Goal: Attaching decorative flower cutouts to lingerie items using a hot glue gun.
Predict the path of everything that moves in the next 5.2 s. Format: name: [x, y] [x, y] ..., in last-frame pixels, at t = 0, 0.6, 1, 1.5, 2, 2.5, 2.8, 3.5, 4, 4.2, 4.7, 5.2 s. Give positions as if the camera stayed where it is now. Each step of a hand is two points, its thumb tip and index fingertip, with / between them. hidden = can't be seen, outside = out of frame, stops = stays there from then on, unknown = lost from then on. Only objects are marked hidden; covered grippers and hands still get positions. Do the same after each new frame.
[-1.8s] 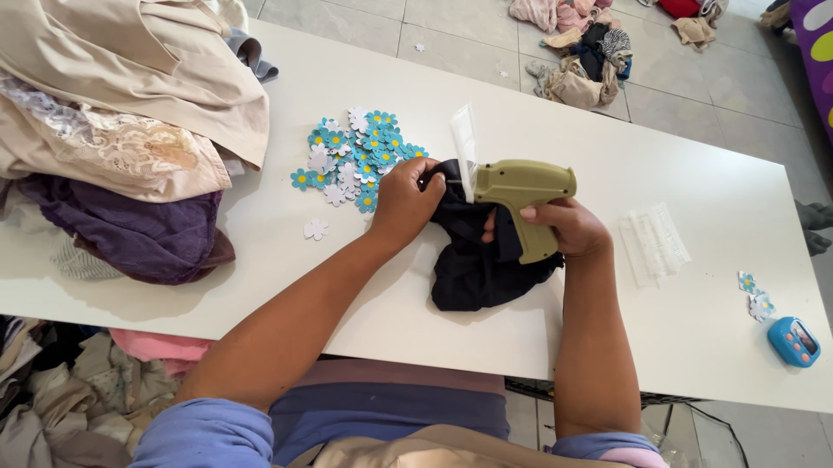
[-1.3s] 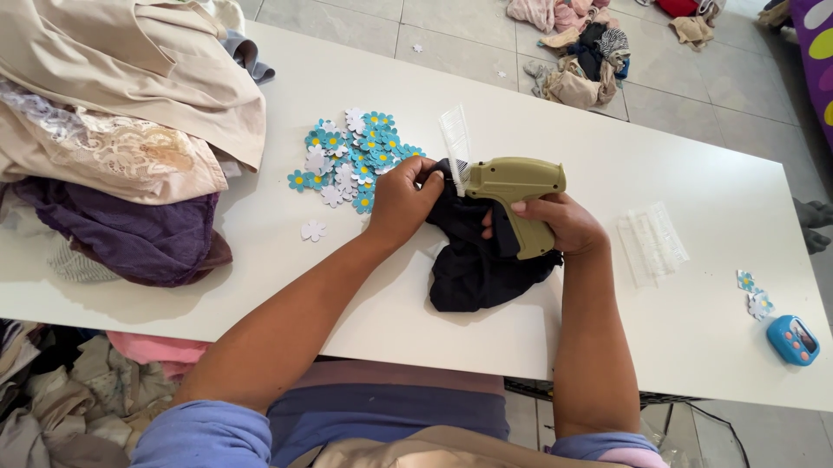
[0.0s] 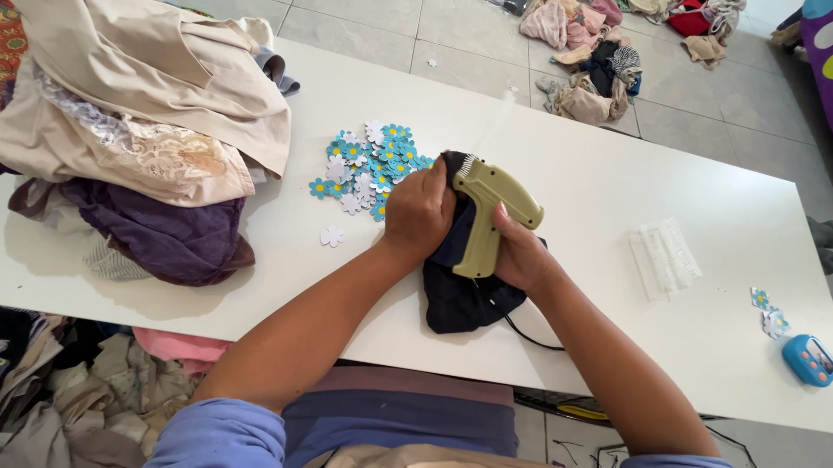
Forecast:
olive green tagging gun: [489, 211] [503, 212] [505, 220] [515, 221] [527, 208] [529, 209] [528, 209] [526, 210] [525, 211] [526, 211] [524, 210] [513, 215]
black underwear: [466, 283] [465, 285] [464, 288] [470, 278] [467, 264] [470, 259] [469, 258] [470, 260] [470, 260] [470, 261] [469, 260] [466, 270]
blue flower cutout: hidden hidden hidden hidden hidden hidden hidden hidden [424, 152] [424, 151] [415, 153] [451, 168]
left hand: [445, 180]/[441, 159] [448, 179]/[452, 162] [470, 193]/[468, 168] [477, 200]/[476, 170] [468, 198]/[467, 181] [429, 177]/[434, 156] [419, 171]/[422, 160] [411, 161]/[414, 147] [416, 140]/[420, 136] [415, 139]/[417, 136] [407, 145]/[413, 137] [449, 158]/[451, 148]
right hand: [499, 197]/[466, 195] [525, 208]/[474, 199] [518, 217]/[490, 201] [506, 226]/[498, 216] [530, 201]/[515, 198] [526, 202]/[519, 202] [524, 202]/[516, 201] [521, 202]/[514, 201] [518, 201]/[512, 197] [513, 200]/[508, 196] [512, 201]/[506, 197] [522, 212]/[484, 213]

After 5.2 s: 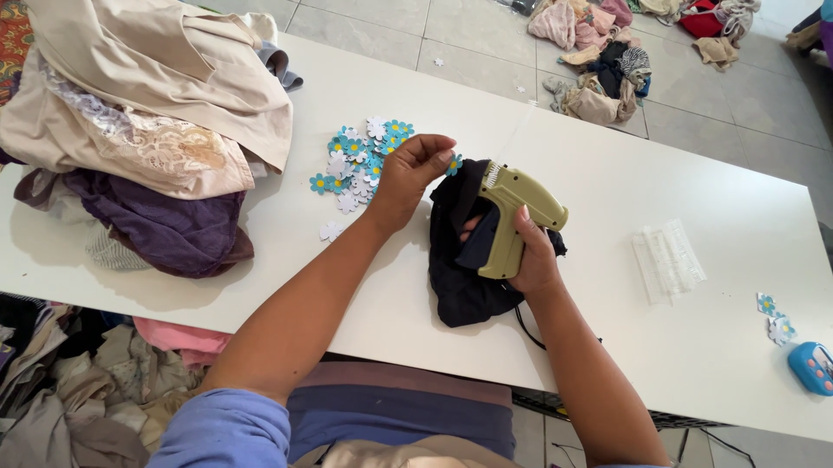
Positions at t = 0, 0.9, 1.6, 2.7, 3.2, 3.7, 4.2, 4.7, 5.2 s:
olive green tagging gun: [513, 212] [510, 211] [509, 210] [510, 216] [513, 225] [509, 219] [682, 209] [573, 185] [566, 210]
black underwear: [465, 266] [464, 266] [465, 266] [465, 269] [466, 274] [467, 277] [495, 264] [491, 265] [487, 279]
blue flower cutout: [452, 164] [450, 154] [452, 158] hidden hidden hidden hidden [452, 197] [476, 229]
left hand: [449, 154]/[452, 144] [451, 161]/[450, 149] [452, 163]/[450, 159] [476, 197]/[471, 166] [465, 189]/[473, 178] [462, 185]/[465, 165] [450, 189]/[461, 179] [454, 204]/[454, 192] [476, 248]/[492, 198]
right hand: [522, 209]/[485, 210] [517, 207]/[495, 194] [514, 206]/[493, 195] [488, 221]/[485, 221] [489, 227]/[472, 223] [485, 226]/[472, 225] [640, 220]/[629, 204] [559, 216]/[601, 187] [545, 266]/[545, 265]

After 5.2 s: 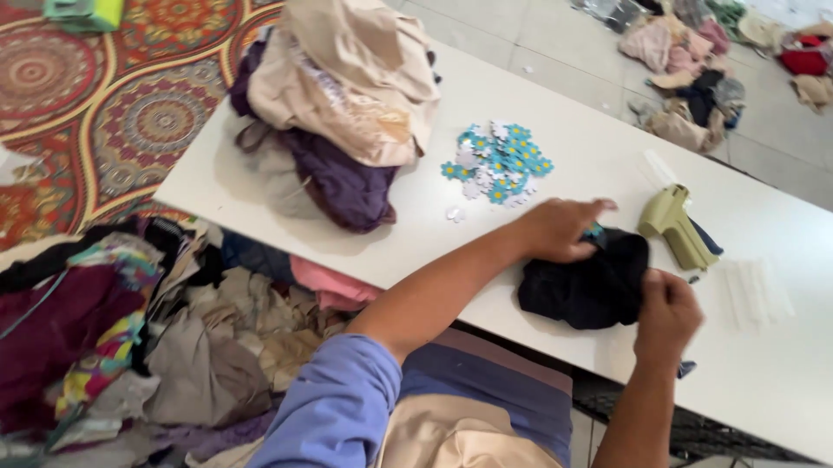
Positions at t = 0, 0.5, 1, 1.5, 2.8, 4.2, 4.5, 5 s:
black underwear: [588, 279] [527, 293] [326, 97] [344, 128] stops
beige underwear: hidden hidden hidden hidden [364, 364] [573, 308] [581, 312] [645, 277]
left hand: [590, 249]/[614, 206] [541, 286]/[551, 243] [352, 78]/[342, 35] [310, 179]/[316, 159] [349, 336]/[348, 347] [546, 387]/[550, 364] [544, 368]/[539, 358] [541, 230]/[542, 221]
right hand: [655, 275]/[652, 274] [640, 311]/[619, 287] [589, 308]/[593, 304] [589, 309]/[597, 302] [600, 309]/[605, 299] [626, 326]/[646, 322] [679, 314]/[675, 319] [831, 304]/outside

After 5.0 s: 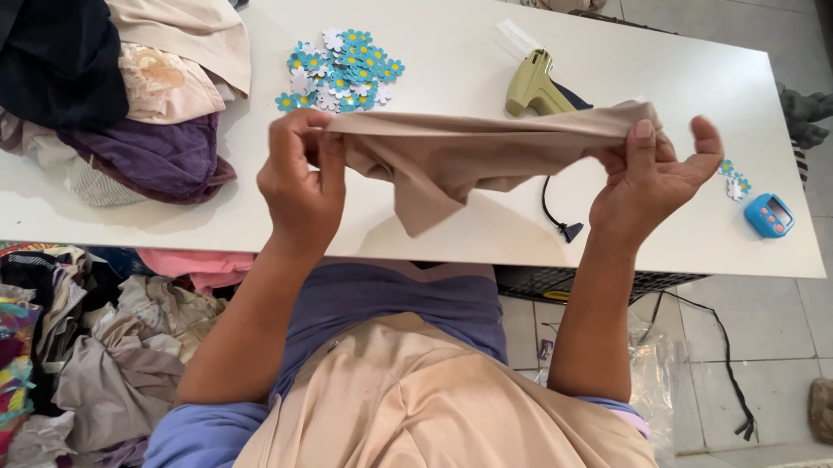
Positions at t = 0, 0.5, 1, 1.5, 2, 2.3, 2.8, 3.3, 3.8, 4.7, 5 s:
beige underwear: [462, 153] [434, 168] [458, 174] [467, 157] [457, 187] [413, 186] [424, 188] [425, 189] [425, 189] [471, 191] [474, 209]
left hand: [324, 133]/[321, 124] [306, 139]/[318, 150] [339, 151]/[328, 134] [307, 131]/[314, 133] [424, 221]/[425, 197] [460, 228]/[455, 209] [445, 209]/[451, 215] [434, 203]/[445, 208] [441, 202]/[440, 207] [315, 144]/[319, 137] [345, 169]/[351, 173]
right hand: [647, 125]/[693, 125] [590, 136]/[588, 139] [617, 125]/[601, 123] [640, 121]/[650, 117] [542, 142]/[550, 148] [447, 213]/[442, 197] [450, 216]/[454, 195] [473, 207]/[474, 205] [454, 241]/[478, 209] [616, 203]/[627, 183] [621, 196]/[625, 187]

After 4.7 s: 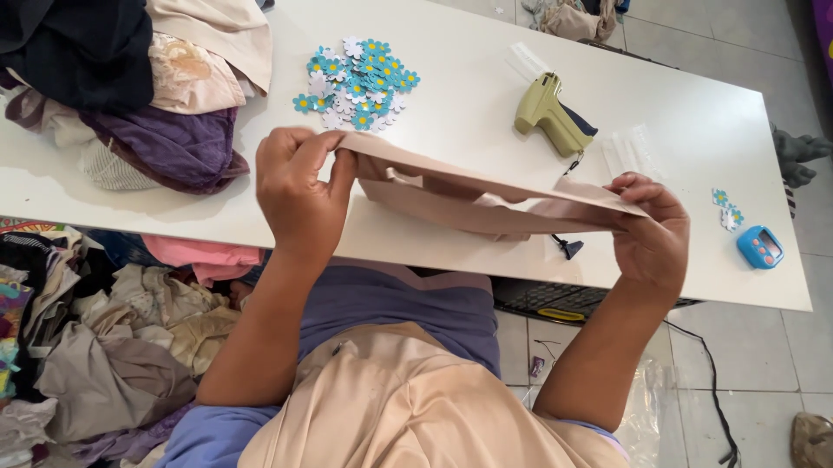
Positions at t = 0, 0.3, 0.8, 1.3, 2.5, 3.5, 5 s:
olive green tagging gun: [552, 114] [552, 114] [552, 114] [556, 102] [410, 217] [413, 221] [465, 188]
beige underwear: [482, 198] [482, 216] [462, 219] [458, 223] [482, 228] [479, 229] [508, 214]
left hand: [337, 141]/[342, 135] [361, 168]/[366, 173] [368, 165]/[378, 174] [374, 187]/[380, 173] [358, 187]/[368, 177] [372, 189]/[362, 174] [383, 115]/[386, 111]
right hand: [618, 220]/[629, 201] [623, 213]/[627, 205] [548, 162]/[569, 150] [553, 119]/[578, 110] [445, 226]/[400, 224] [437, 229]/[393, 223] [466, 211]/[462, 174]

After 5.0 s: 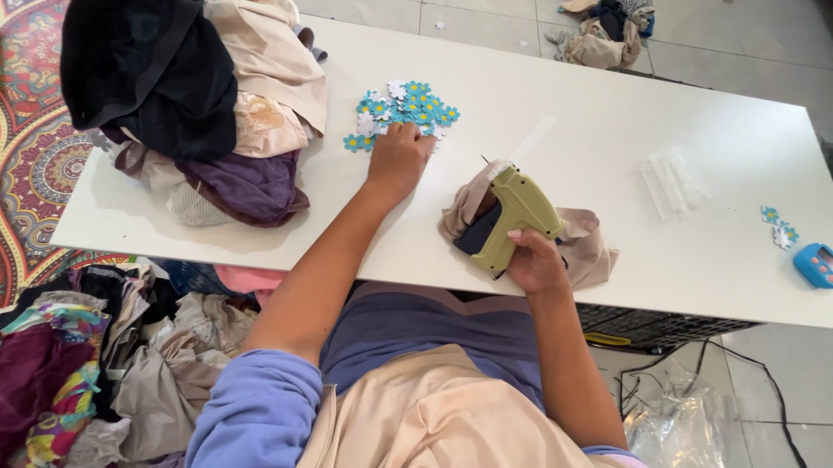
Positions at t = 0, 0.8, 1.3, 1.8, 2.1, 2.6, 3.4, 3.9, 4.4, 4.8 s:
olive green tagging gun: [513, 213] [510, 214] [508, 213] [487, 205] [483, 201] [483, 199] [488, 198] [488, 197] [490, 200] [608, 216]
beige underwear: [553, 237] [549, 237] [552, 238] [545, 232] [541, 229] [538, 229] [541, 229] [540, 230] [539, 230] [489, 216]
blue flower cutout: hidden hidden [436, 137] [427, 131] [434, 141] [439, 148] [451, 151] hidden hidden hidden
left hand: [427, 148]/[429, 144] [426, 151]/[429, 143] [429, 139]/[433, 135] [427, 138]/[426, 131] [431, 146]/[428, 143] [436, 152]/[436, 147] [446, 156]/[457, 150] [452, 163]/[452, 158] [454, 166]/[453, 160] [431, 151]/[434, 147]
right hand: [511, 235]/[506, 200] [514, 235]/[507, 197] [509, 235]/[502, 200] [488, 223]/[482, 198] [482, 218]/[478, 198] [484, 216]/[475, 192] [484, 211]/[482, 192] [446, 206]/[450, 186] [456, 208]/[462, 197] [566, 224]/[579, 200]

